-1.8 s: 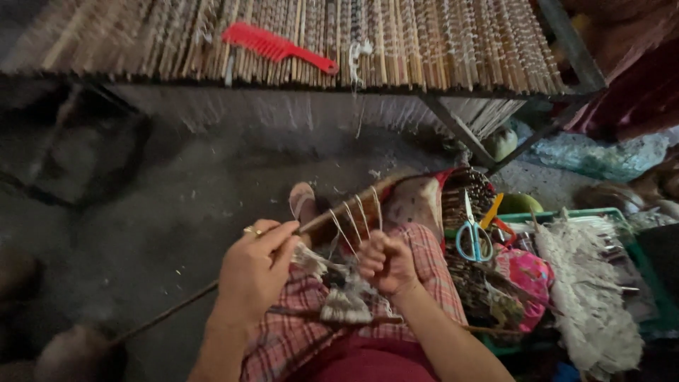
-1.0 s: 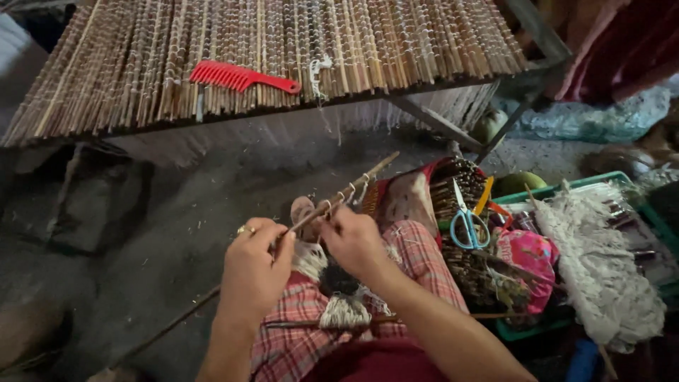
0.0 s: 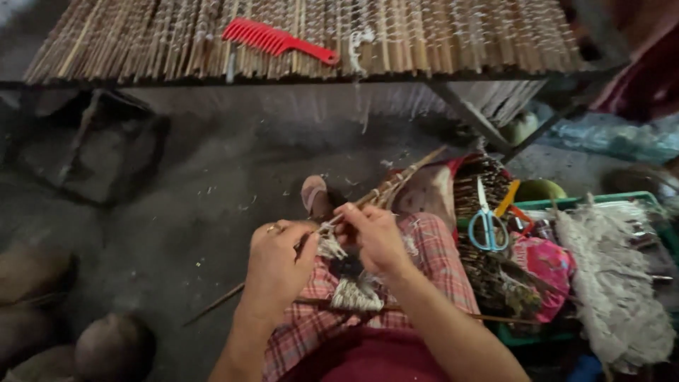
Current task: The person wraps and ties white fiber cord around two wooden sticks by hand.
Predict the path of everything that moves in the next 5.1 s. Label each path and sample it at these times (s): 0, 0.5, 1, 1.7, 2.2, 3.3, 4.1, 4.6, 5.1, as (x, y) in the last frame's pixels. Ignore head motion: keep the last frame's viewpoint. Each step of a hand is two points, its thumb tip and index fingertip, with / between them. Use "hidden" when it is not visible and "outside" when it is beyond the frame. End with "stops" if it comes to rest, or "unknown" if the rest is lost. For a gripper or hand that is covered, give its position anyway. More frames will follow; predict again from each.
long wooden stick with hanging cords: (318, 231) (329, 219) (335, 223) (335, 224) (334, 227) stops
bunch of white fiber cords: (329, 243) (318, 252) (305, 248) (315, 256) (317, 257) (317, 257) (314, 262) stops
left hand: (319, 236)/(317, 230) (298, 240)/(295, 252) (319, 242)/(295, 264) (318, 244)/(294, 260) (318, 245)/(295, 263) (314, 249)/(291, 260) (304, 249)/(293, 263) (309, 247)/(299, 261) (327, 243)/(290, 250)
right hand: (341, 203)/(347, 220) (345, 227)/(334, 208) (324, 247)/(314, 254) (351, 218)/(347, 225) (358, 217)/(353, 221) (337, 240)/(340, 242) (371, 216)/(361, 221) (347, 245)/(340, 219) (337, 248)/(337, 247)

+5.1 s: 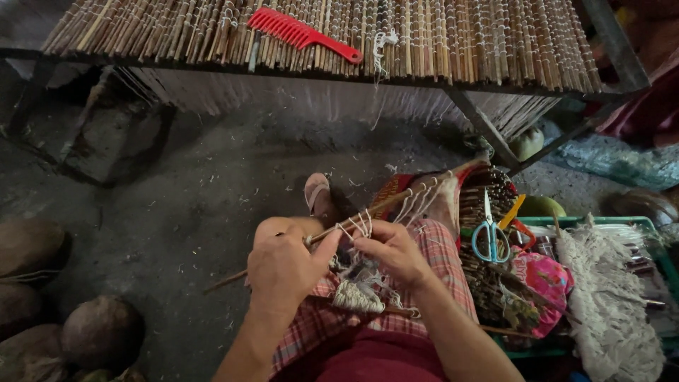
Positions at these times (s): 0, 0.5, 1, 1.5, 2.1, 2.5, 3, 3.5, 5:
long wooden stick with hanging cords: (346, 224) (347, 227) (357, 226) (351, 225) (347, 219) (330, 184) (336, 172) (370, 196) (371, 179)
bunch of white fiber cords: (324, 250) (325, 254) (327, 249) (325, 252) (321, 249) (309, 232) (309, 222) (335, 233) (319, 226)
left hand: (340, 237)/(302, 241) (324, 242)/(304, 240) (331, 240)/(310, 257) (326, 239)/(302, 262) (321, 232)/(306, 238) (299, 202)/(293, 199) (309, 195)/(299, 188) (331, 221)/(329, 188) (296, 215)/(259, 245)
right hand: (350, 242)/(350, 241) (378, 223)/(372, 211) (392, 228)/(391, 239) (385, 223)/(384, 232) (406, 209)/(409, 213) (392, 228)/(397, 238) (376, 225)/(374, 233) (346, 201)/(347, 214) (382, 209)/(381, 211)

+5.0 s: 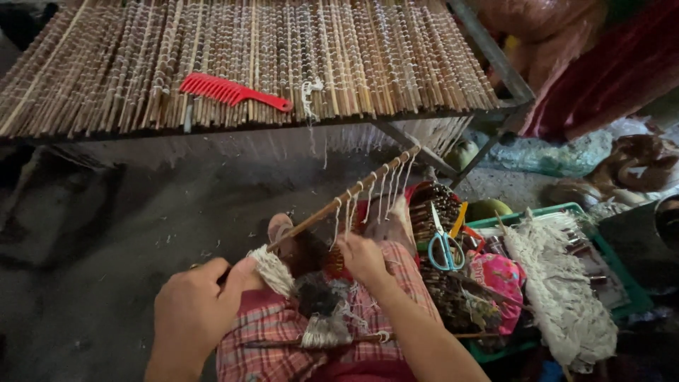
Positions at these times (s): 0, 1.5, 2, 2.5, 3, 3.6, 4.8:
long wooden stick with hanging cords: (316, 216) (330, 226) (330, 226) (341, 228) (341, 225) (336, 225) (330, 227)
bunch of white fiber cords: (273, 271) (289, 278) (292, 275) (291, 278) (293, 280) stops
left hand: (249, 264)/(214, 302) (279, 266)/(270, 283) (287, 264)/(265, 281) (293, 269)/(276, 278) (290, 270)/(274, 274) (288, 266)/(266, 280) (294, 263)/(276, 270)
right hand: (339, 241)/(339, 242) (302, 266)/(302, 262) (326, 240)/(317, 248) (303, 268)/(306, 267) (318, 248)/(316, 255) (315, 259)/(314, 263) (314, 256)/(313, 264)

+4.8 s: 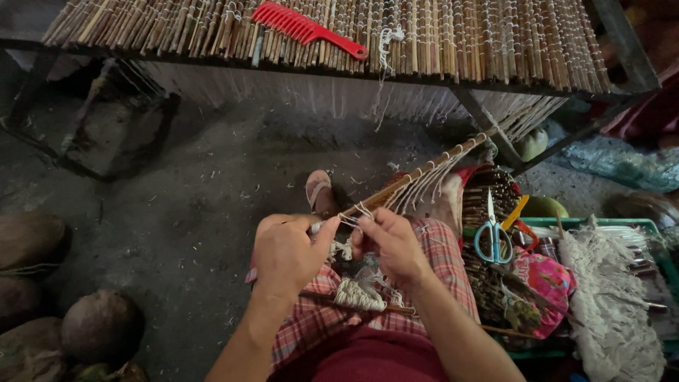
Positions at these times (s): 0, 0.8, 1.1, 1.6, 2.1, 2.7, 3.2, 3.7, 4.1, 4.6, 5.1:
long wooden stick with hanging cords: (384, 193) (393, 193) (400, 201) (388, 205) (391, 195) (422, 152) (414, 147) (414, 153) (417, 163) (417, 166) (430, 187)
bunch of white fiber cords: (336, 243) (330, 245) (332, 244) (332, 249) (326, 242) (322, 202) (324, 213) (322, 211) (327, 222) (333, 229) (340, 238)
left hand: (341, 223)/(320, 225) (338, 228)/(309, 229) (345, 234)/(324, 230) (345, 229)/(322, 246) (331, 227)/(291, 249) (339, 184)/(305, 200) (340, 176)/(306, 197) (346, 185)/(305, 202) (347, 194)/(314, 211) (348, 199)/(316, 212) (344, 221)/(335, 202)
right hand: (362, 220)/(359, 227) (396, 204)/(391, 212) (378, 225)/(377, 224) (396, 219)/(400, 228) (402, 213)/(403, 225) (382, 222)/(383, 228) (385, 222)/(388, 233) (366, 232)/(372, 229) (361, 240)/(369, 240) (353, 251)/(361, 234) (359, 203)/(360, 219)

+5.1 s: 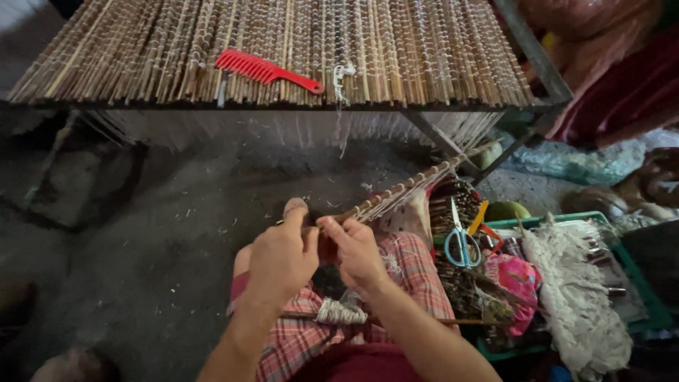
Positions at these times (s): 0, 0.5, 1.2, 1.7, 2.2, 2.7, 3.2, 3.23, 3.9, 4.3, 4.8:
long wooden stick with hanging cords: (387, 194) (399, 178) (396, 190) (395, 188) (398, 188) (397, 191) (395, 189) (396, 189) (395, 194) (394, 189) (394, 186)
bunch of white fiber cords: (311, 248) (318, 256) (320, 256) (314, 258) (318, 262) (318, 259) (315, 259) (315, 259) (317, 268) (313, 264) (310, 263)
left hand: (313, 233)/(304, 217) (297, 250)/(311, 232) (298, 255)/(312, 241) (300, 254)/(316, 238) (301, 257)/(318, 242) (295, 260)/(307, 248) (297, 258)/(305, 249) (298, 258)/(306, 249) (305, 264)/(322, 244) (296, 264)/(308, 252) (296, 263)/(307, 250)
right hand: (327, 216)/(329, 230) (343, 216)/(337, 217) (336, 241)/(337, 241) (350, 225)/(351, 232) (329, 254)/(334, 255) (337, 242)/(336, 246) (329, 252)/(337, 247) (327, 254)/(335, 249) (332, 257)/(328, 262) (350, 239)/(345, 239) (337, 250)/(337, 253)

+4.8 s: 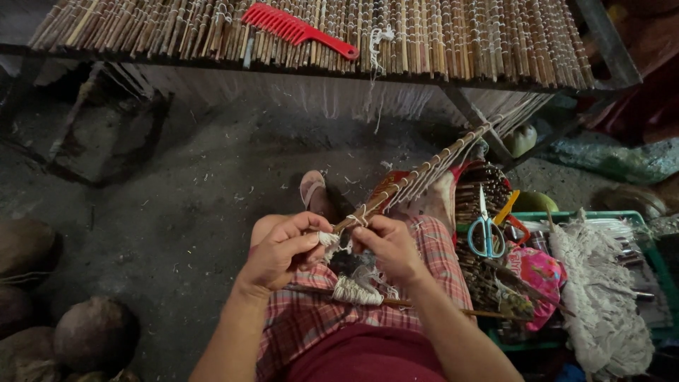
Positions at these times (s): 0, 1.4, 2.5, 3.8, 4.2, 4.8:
long wooden stick with hanging cords: (424, 170) (423, 173) (417, 165) hidden hidden (369, 221)
bunch of white fiber cords: (329, 243) (325, 246) (318, 232) hidden hidden (240, 266)
left hand: (315, 241)/(326, 229) (312, 240)/(326, 227) (292, 217)/(310, 207) unknown
right hand: (357, 231)/(357, 235) (358, 222)/(349, 231) (342, 253)/(338, 258) unknown

